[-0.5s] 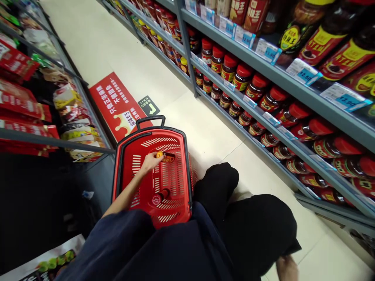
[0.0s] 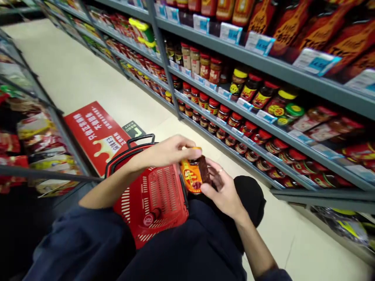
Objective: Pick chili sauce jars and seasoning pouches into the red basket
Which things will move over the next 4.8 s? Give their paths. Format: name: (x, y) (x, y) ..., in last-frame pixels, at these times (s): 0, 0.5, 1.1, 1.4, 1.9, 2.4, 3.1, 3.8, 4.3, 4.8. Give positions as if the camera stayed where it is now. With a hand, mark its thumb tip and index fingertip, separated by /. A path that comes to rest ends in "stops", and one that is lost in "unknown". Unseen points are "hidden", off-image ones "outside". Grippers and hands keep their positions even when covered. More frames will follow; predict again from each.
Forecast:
orange-labelled chili sauce jar with yellow lid: (195, 172) (253, 163) (298, 187) (289, 190) outside hidden hidden hidden hidden hidden
left hand: (201, 152)/(190, 161) (261, 163)/(251, 163) (313, 195)/(313, 182) (304, 195)/(299, 186) (334, 152)/(316, 145) unknown
right hand: (203, 184)/(208, 155) (263, 179)/(258, 161) (313, 206)/(330, 175) (305, 201)/(327, 171) unknown

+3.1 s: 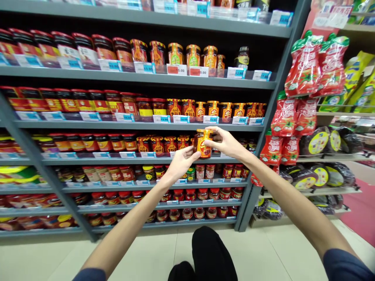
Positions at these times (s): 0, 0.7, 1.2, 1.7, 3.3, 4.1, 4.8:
orange-labelled chili sauce jar with yellow lid: (204, 144) (201, 101) (201, 101) (200, 104) (202, 111) stops
left hand: (202, 153)/(200, 147) (190, 103)/(189, 94) (190, 106)/(190, 102) (190, 106)/(189, 102) (204, 110)/(202, 103) (201, 117)/(201, 115) (204, 117)/(203, 119)
right hand: (204, 144)/(203, 130) (200, 102)/(205, 88) (197, 104)/(201, 89) (196, 105)/(200, 92) (217, 105)/(215, 98) (214, 114)/(212, 115) (214, 117)/(213, 118)

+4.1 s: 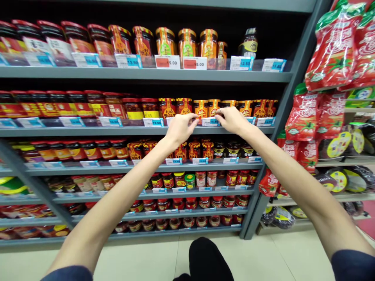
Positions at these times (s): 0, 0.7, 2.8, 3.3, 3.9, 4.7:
red-lidded chili sauce jar with red and yellow label: hidden hidden outside (140, 240) (129, 252) (178, 241)
left hand: (199, 120)/(200, 117) (203, 119)/(202, 121) outside (128, 251)/(132, 243) (113, 243)/(141, 237) (169, 273)/outside
right hand: (215, 116)/(212, 117) (215, 119)/(214, 120) outside (136, 262)/(146, 241) (155, 252)/(151, 245) (181, 233)/(189, 216)

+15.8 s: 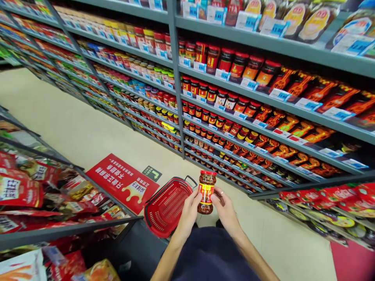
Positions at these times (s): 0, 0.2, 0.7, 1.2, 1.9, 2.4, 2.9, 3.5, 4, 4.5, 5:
red-lidded chili sauce jar with red and yellow label: (206, 192) (208, 191) (206, 192) (210, 196) (208, 196) (206, 193) (203, 196) (222, 198) (269, 222) (320, 244) (330, 250)
left hand: (201, 193)/(203, 186) (204, 192)/(205, 185) (202, 193)/(204, 187) (207, 197)/(208, 192) (205, 195)/(207, 188) (202, 195)/(205, 186) (199, 196)/(202, 188) (218, 198)/(222, 191) (269, 219)/(266, 211) (322, 245)/(310, 231) (333, 252)/(317, 237)
right hand: (212, 194)/(209, 186) (214, 194)/(211, 185) (211, 196)/(209, 188) (216, 199)/(213, 190) (213, 198)/(212, 189) (209, 195)/(209, 188) (205, 196)/(205, 191) (225, 201)/(225, 195) (278, 225)/(267, 214) (334, 253)/(314, 233) (345, 259)/(322, 239)

